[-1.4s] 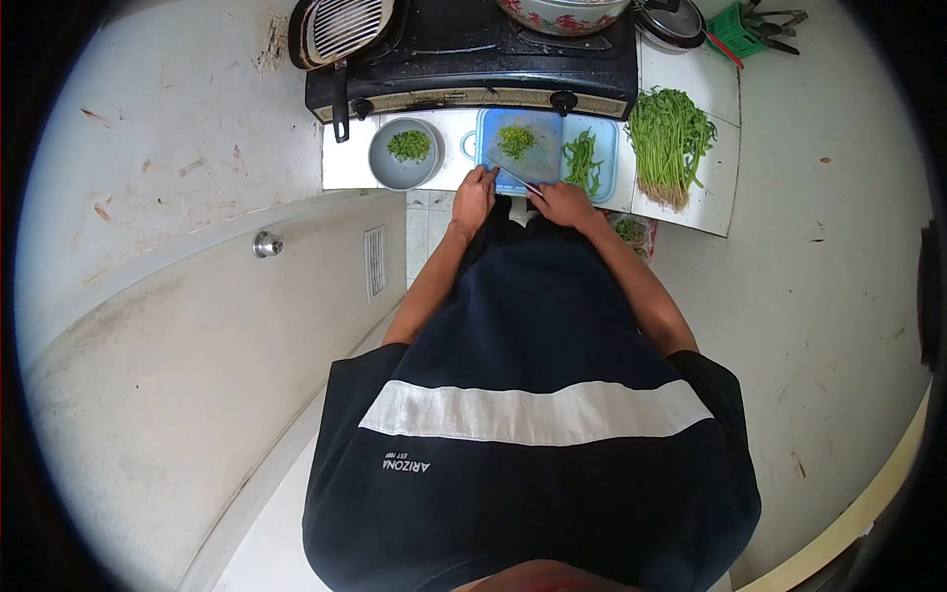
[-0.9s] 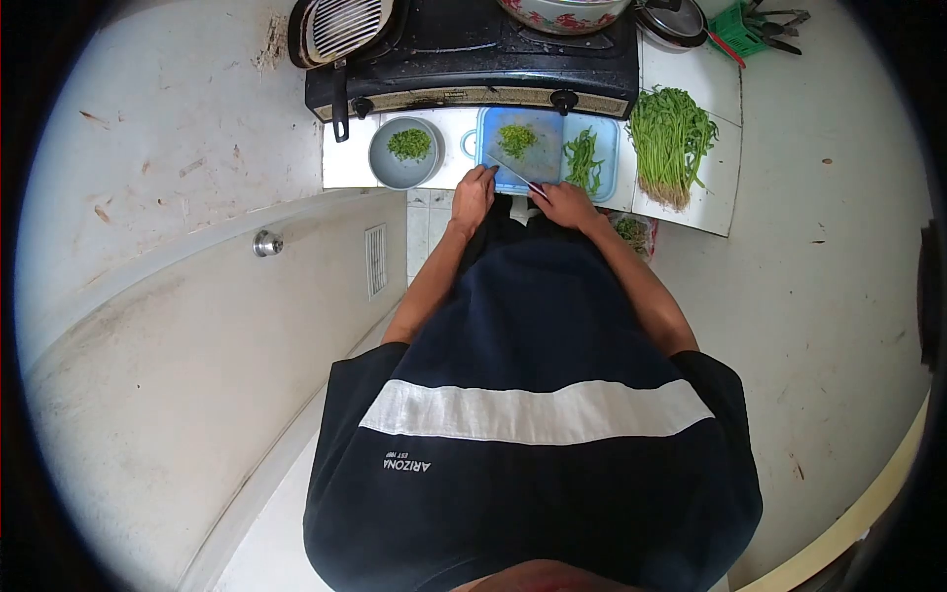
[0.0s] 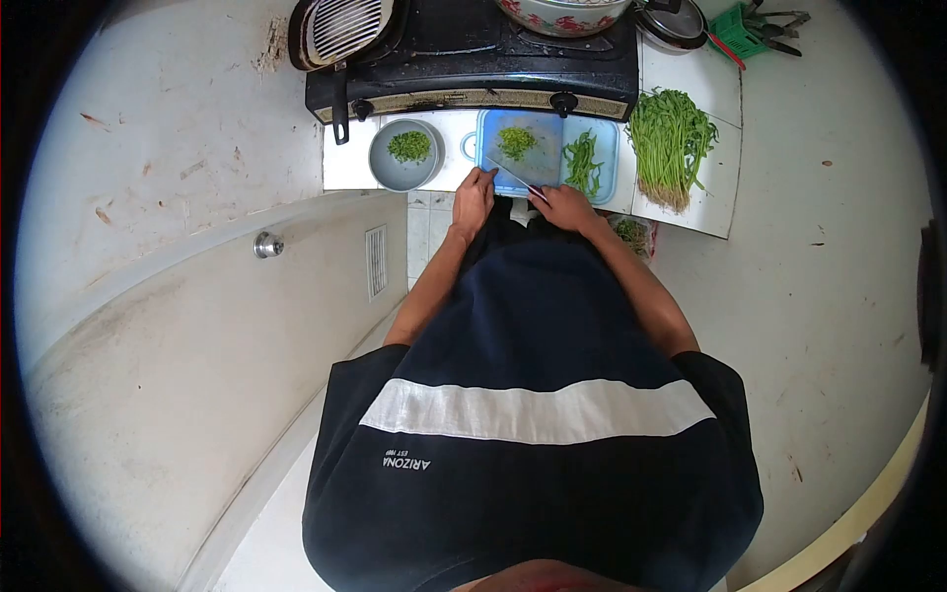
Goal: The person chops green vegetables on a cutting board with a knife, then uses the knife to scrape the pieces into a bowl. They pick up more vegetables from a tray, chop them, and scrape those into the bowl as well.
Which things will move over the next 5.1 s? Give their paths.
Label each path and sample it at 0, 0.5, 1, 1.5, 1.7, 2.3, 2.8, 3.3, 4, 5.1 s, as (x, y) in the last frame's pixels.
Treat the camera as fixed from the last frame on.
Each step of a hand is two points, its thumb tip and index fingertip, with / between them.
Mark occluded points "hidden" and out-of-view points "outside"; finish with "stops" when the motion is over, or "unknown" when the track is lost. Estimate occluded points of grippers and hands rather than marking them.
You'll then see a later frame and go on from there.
small bunch of green stems: (488, 176) (488, 178) (487, 178) (486, 177) (485, 178) (484, 179) (484, 180) (483, 180) (463, 185) (488, 168)
left hand: (489, 185)/(495, 171) (491, 185)/(495, 174) (489, 182)/(494, 171) (489, 181)/(493, 176) (489, 180)/(493, 174) (489, 178)/(491, 174) (489, 180)/(491, 176) (489, 179)/(490, 175) (469, 176)/(467, 173) (497, 175)/(498, 170)

